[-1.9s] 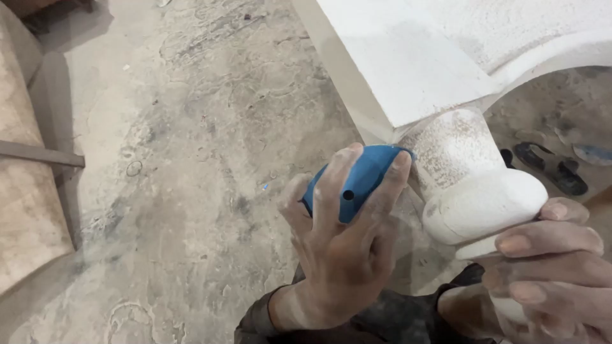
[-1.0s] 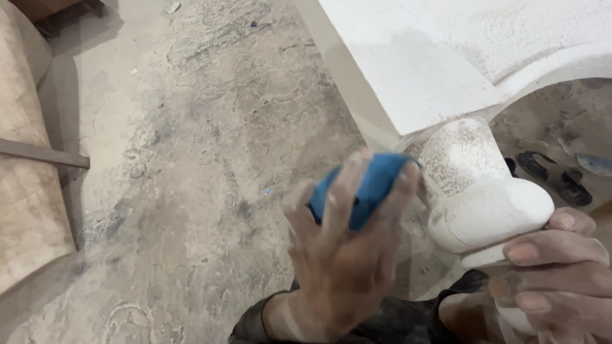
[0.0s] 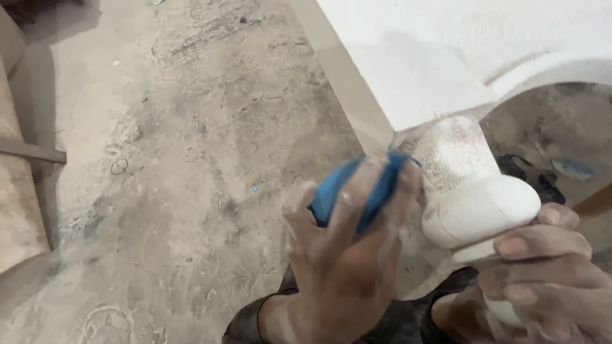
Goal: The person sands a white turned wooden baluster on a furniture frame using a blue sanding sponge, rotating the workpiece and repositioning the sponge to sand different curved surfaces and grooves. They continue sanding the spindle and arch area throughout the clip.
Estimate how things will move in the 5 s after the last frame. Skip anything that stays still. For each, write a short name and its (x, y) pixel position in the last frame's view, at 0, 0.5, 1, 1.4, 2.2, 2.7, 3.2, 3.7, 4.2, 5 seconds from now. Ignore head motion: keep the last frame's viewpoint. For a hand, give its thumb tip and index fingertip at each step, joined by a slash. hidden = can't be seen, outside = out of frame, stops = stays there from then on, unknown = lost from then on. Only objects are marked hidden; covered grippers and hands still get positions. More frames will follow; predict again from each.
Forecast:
blue folded sanding disc: (361, 191) (355, 183) (375, 184) (376, 182) (397, 217) (388, 197) (392, 191) (408, 194) (474, 234) (492, 243)
left hand: (399, 209)/(408, 173) (390, 219)/(417, 176) (388, 191)/(359, 138) (409, 216)/(414, 203) (409, 233)/(418, 180) (402, 211)/(403, 164) (405, 203)/(415, 166) (416, 214)/(431, 169) (491, 259)/(523, 229) (525, 270)/(553, 243)
right hand: (539, 313)/(521, 290) (526, 301)/(529, 289) (569, 275)/(542, 265) (577, 306)/(544, 274) (578, 240)/(501, 246) (563, 237)/(474, 242) (585, 249)/(510, 253) outside/(565, 236) outside/(580, 308) (594, 313)/(595, 292)

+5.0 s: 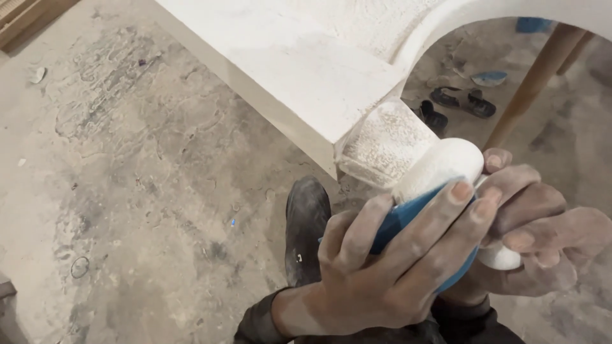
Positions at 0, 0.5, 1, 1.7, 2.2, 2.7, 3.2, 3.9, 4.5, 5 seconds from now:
blue folded sanding disc: (426, 232) (404, 223) (450, 126) (398, 195) (369, 233) (383, 207) (400, 176) (499, 130) (394, 150) (476, 163)
left hand: (465, 248)/(478, 212) (388, 237)/(372, 214) (496, 150)/(477, 104) (462, 93)/(481, 86) (393, 234)/(391, 234) (486, 130)/(472, 94) (427, 190)/(420, 158) (552, 167)/(548, 145) (393, 187)/(468, 170) (470, 188)/(501, 112)
right hand: (540, 260)/(533, 238) (528, 230)/(517, 216) (446, 235)/(484, 199) (450, 199)/(514, 183) (427, 235)/(497, 213) (457, 209)/(521, 184) (443, 221)/(512, 200) (445, 224)/(531, 191) (441, 204)/(517, 193) (459, 210)/(535, 198)

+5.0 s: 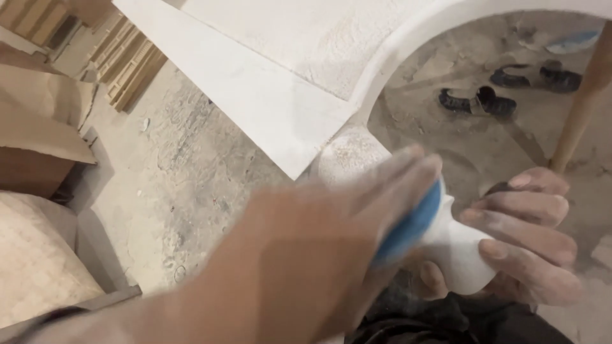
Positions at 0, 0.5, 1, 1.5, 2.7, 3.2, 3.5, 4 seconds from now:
blue folded sanding disc: (406, 222) (389, 245) (449, 174) (398, 235) (434, 223) (540, 307) (543, 261) (486, 259)
left hand: (403, 247)/(427, 167) (406, 300)/(425, 229) (441, 213)/(453, 119) (402, 280)/(406, 181) (424, 270)/(433, 175) (562, 321)/(574, 308) (538, 307)/(563, 260) (459, 255)/(488, 176)
right hand: (419, 258)/(499, 241) (432, 240)/(471, 205) (466, 251)/(525, 203) (482, 273)/(522, 243) outside outside outside outside

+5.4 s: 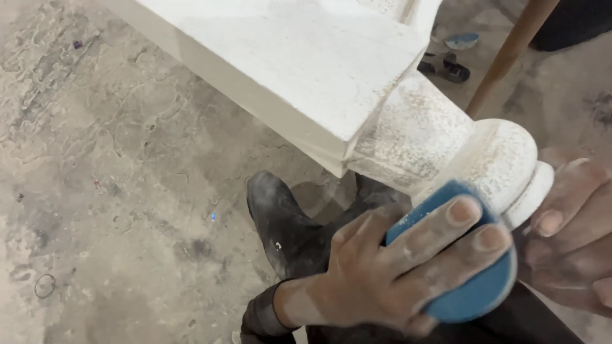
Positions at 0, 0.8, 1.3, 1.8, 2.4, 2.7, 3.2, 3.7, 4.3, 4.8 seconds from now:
blue folded sanding disc: (454, 253) (384, 285) (393, 228) (429, 233) (438, 242) (413, 268) (406, 288) (442, 316) (372, 298) (487, 265)
left hand: (459, 282)/(490, 231) (414, 272)/(410, 266) (393, 250)/(417, 219) (379, 259)/(460, 239) (450, 273)/(457, 259) (417, 261)/(433, 266) (413, 293)/(430, 275) (444, 332)/(465, 297) (375, 293)/(333, 273) (532, 267)/(504, 256)
right hand: (537, 224)/(555, 239) (548, 214)/(494, 207) (482, 172)/(440, 179) outside outside/(594, 308) (580, 305)/(545, 300) (558, 318)/(549, 309) (581, 343)/(588, 314) outside/(569, 342) (526, 333)/(537, 311)

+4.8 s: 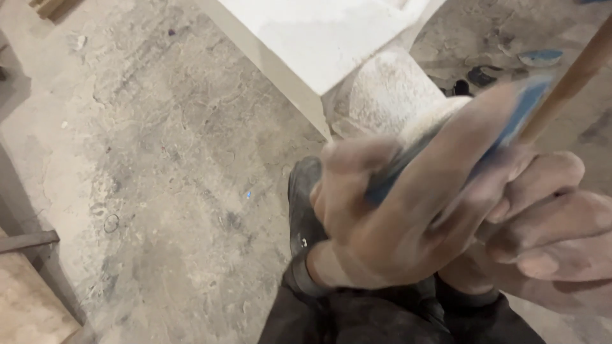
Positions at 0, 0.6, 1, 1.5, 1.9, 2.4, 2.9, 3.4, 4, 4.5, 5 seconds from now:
blue folded sanding disc: (464, 148) (396, 192) (474, 153) (357, 217) (380, 183) (389, 186) (391, 189) (401, 182) (438, 198) outside outside
left hand: (510, 164)/(474, 123) (422, 196)/(400, 187) (491, 158)/(439, 155) (384, 217)/(340, 197) (407, 185)/(374, 162) (426, 201)/(373, 161) (432, 206)/(380, 163) (458, 188)/(400, 154) (455, 207)/(425, 192) outside outside
right hand: (509, 272)/(525, 254) outside/(546, 269) (519, 284)/(539, 267) (483, 237)/(540, 236) (496, 222)/(531, 217) (485, 246)/(537, 243) (503, 249)/(521, 256) (471, 254)/(504, 255) (504, 263)/(534, 265) outside outside

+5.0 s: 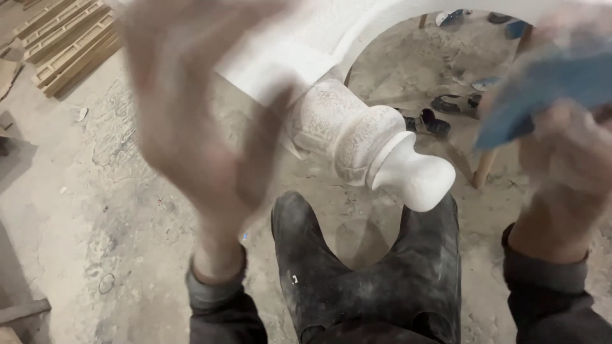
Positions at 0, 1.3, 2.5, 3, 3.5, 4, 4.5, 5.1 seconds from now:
blue folded sanding disc: (545, 94) (472, 115) hidden hidden hidden (409, 134) (406, 165) (445, 175)
left hand: (276, 63)/(245, 3) outside outside (363, 205)/(368, 191) unknown
right hand: (546, 108)/(522, 88) (487, 125)/(409, 128) unknown

